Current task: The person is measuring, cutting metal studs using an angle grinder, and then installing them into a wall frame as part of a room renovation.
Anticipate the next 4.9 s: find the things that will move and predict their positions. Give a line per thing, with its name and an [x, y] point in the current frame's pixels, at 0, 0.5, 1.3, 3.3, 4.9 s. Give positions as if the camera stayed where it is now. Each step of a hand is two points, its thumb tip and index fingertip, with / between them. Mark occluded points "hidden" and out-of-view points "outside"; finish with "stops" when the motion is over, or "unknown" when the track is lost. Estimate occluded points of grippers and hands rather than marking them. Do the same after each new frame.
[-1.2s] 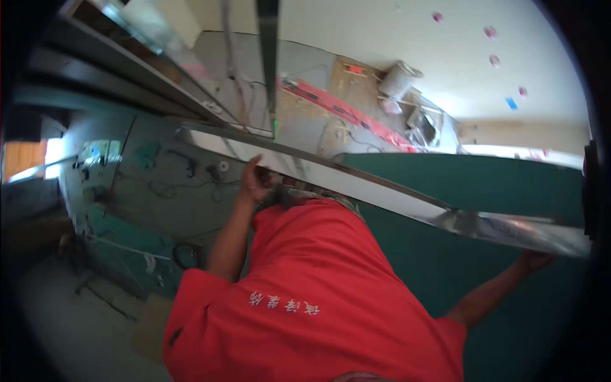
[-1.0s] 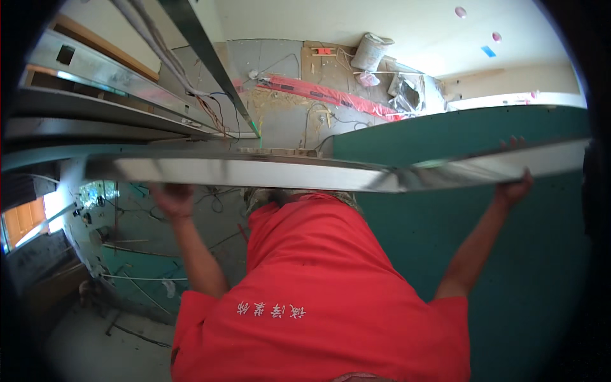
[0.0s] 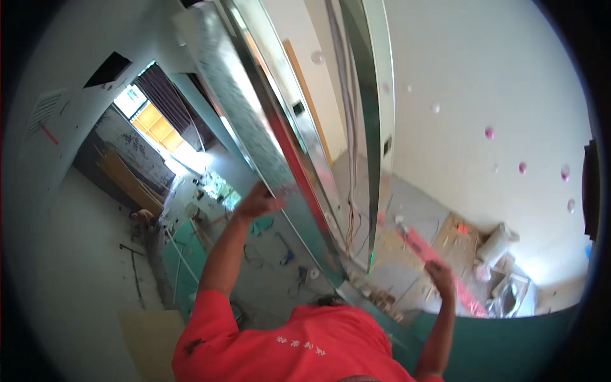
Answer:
long bent silver metal stud: [320, 253] [291, 206] [311, 213] [423, 285] [440, 360]
left hand: [288, 201]/[290, 183] [311, 221]/[317, 204] [320, 228]/[333, 206] [278, 191]/[280, 186] [388, 301]/[383, 299]
right hand: [424, 275]/[425, 274] [241, 17]/outside [269, 53]/[283, 57] [481, 310]/[488, 307] unknown

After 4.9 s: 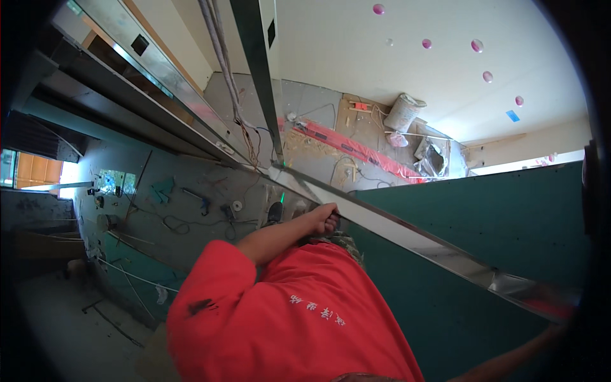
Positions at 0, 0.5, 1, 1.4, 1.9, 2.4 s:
long bent silver metal stud: [430, 248] [441, 215] [481, 178] [499, 211] [523, 205] [523, 207]
left hand: [339, 211]/[332, 212] [350, 174]/[344, 174] [358, 168]/[358, 166] [346, 160]/[339, 163] [368, 145]/[360, 151] [369, 143]/[361, 152]

